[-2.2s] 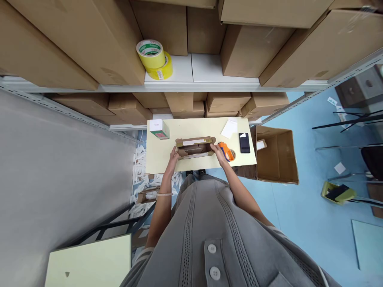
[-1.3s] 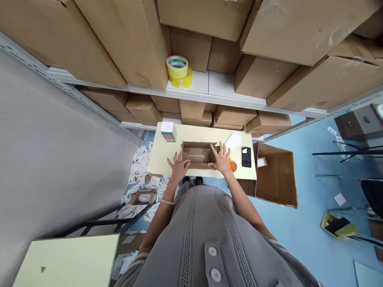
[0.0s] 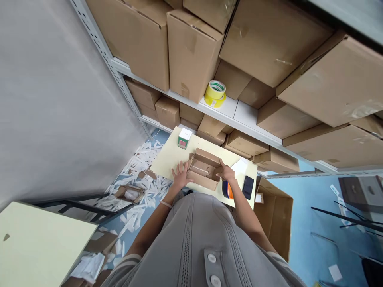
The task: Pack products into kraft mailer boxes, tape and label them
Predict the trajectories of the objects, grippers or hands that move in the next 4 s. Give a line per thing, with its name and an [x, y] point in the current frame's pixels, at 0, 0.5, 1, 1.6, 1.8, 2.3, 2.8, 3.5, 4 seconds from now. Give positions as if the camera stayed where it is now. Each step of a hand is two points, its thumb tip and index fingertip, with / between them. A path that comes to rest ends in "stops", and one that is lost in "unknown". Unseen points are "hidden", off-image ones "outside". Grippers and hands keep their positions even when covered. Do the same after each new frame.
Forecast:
kraft mailer box: [204, 168] [203, 175] [173, 206] [84, 284] outside outside outside outside [118, 264]
bunch of white paper filler strips: hidden hidden hidden hidden hidden outside outside outside [124, 231]
left hand: [193, 180]/[187, 162] [191, 183]/[188, 166] [146, 231]/[139, 211] unknown
right hand: [218, 175]/[221, 160] [221, 171]/[221, 164] [192, 192]/[190, 183] [112, 253]/[129, 228] [64, 285]/[103, 250] outside/[63, 272] outside outside/[69, 269] [164, 232]/[171, 213]

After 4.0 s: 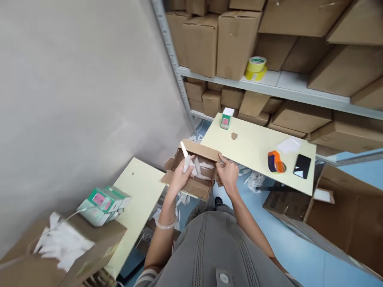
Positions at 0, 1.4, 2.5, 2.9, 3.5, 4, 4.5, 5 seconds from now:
kraft mailer box: [195, 170] [249, 138] [256, 127] [256, 127] [256, 127] [254, 132] stops
green and white product carton: [227, 119] [226, 115] [255, 130] [253, 137] [253, 133] [255, 124] stops
bunch of white paper filler strips: [193, 163] [245, 141] hidden hidden hidden hidden hidden hidden
left hand: [193, 166]/[194, 157] [233, 116]/[228, 109] [244, 127]/[239, 128] [239, 137]/[239, 136] [238, 140]/[243, 137] [230, 145]/[235, 139] [235, 140]/[236, 141] [234, 141]/[232, 138]
right hand: [220, 163]/[223, 155] [263, 140]/[265, 133] [271, 139]/[266, 144] [266, 150]/[262, 151] [268, 150]/[266, 150] [262, 163]/[268, 150] [265, 149]/[265, 148] [270, 138]/[272, 135]

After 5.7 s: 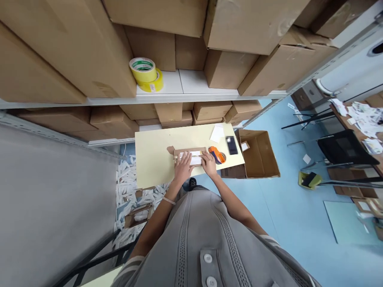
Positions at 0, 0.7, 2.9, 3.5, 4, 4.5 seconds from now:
orange and blue tape dispenser: [217, 155] [218, 153] [206, 156] stops
left hand: [191, 166]/[191, 154] [193, 166]/[194, 155] [199, 154]/[197, 154] [174, 155]/[170, 157] [172, 156]/[171, 157] [186, 158]/[181, 147]
right hand: [203, 159]/[198, 156] [217, 160]/[217, 157] [211, 146]/[218, 153] [210, 146]/[216, 155] stops

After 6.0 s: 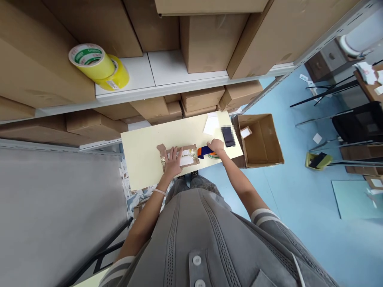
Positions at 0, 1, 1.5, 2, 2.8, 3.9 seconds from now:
left hand: [179, 167]/[181, 149] [169, 156]/[155, 151] [165, 153]/[167, 153] [160, 155]/[159, 154] stops
right hand: [207, 143]/[211, 146] [197, 150]/[196, 147] unknown

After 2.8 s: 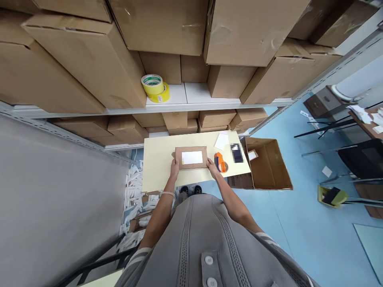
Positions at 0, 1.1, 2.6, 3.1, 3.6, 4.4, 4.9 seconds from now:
kraft mailer box: [191, 157] [192, 162] [194, 168] [193, 165] [188, 163] [196, 165] [192, 163]
left hand: [178, 157]/[179, 156] [176, 157]/[178, 158] [177, 164]/[177, 164] [171, 158]/[180, 162] [173, 159]/[171, 166] [176, 154]/[176, 153] unknown
right hand: [205, 159]/[204, 158] [208, 155]/[205, 157] [208, 161]/[209, 164] [207, 155]/[205, 158] [201, 154]/[205, 161] [206, 159]/[209, 163] unknown

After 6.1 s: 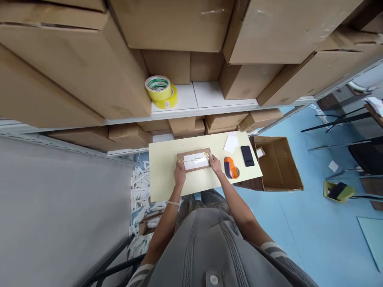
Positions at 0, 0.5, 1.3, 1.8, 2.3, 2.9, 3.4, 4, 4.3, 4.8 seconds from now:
white shipping label: [231, 143] [230, 141] [232, 142] [232, 146] [233, 153] [231, 163] [231, 161] [232, 161] [230, 154] [222, 151]
folded strip of white labels: hidden hidden [235, 135] [235, 135] [236, 138] [233, 139] [232, 138] [231, 142] stops
left hand: [182, 160]/[181, 161] [184, 159]/[179, 160] [232, 148]/[231, 148] [228, 148]/[228, 149] [233, 147]/[231, 152] [232, 153]/[233, 156] [232, 151]/[233, 154] [229, 149]/[231, 151] [223, 143]/[223, 144] [216, 154]/[211, 157]
right hand: [209, 154]/[208, 157] [228, 151]/[227, 143] [235, 146]/[235, 149] [239, 149]/[235, 150] [235, 160]/[234, 162] [229, 149]/[228, 154] [231, 145]/[229, 150] [245, 137]/[242, 137] [241, 155]/[239, 161] [235, 146]/[234, 151]

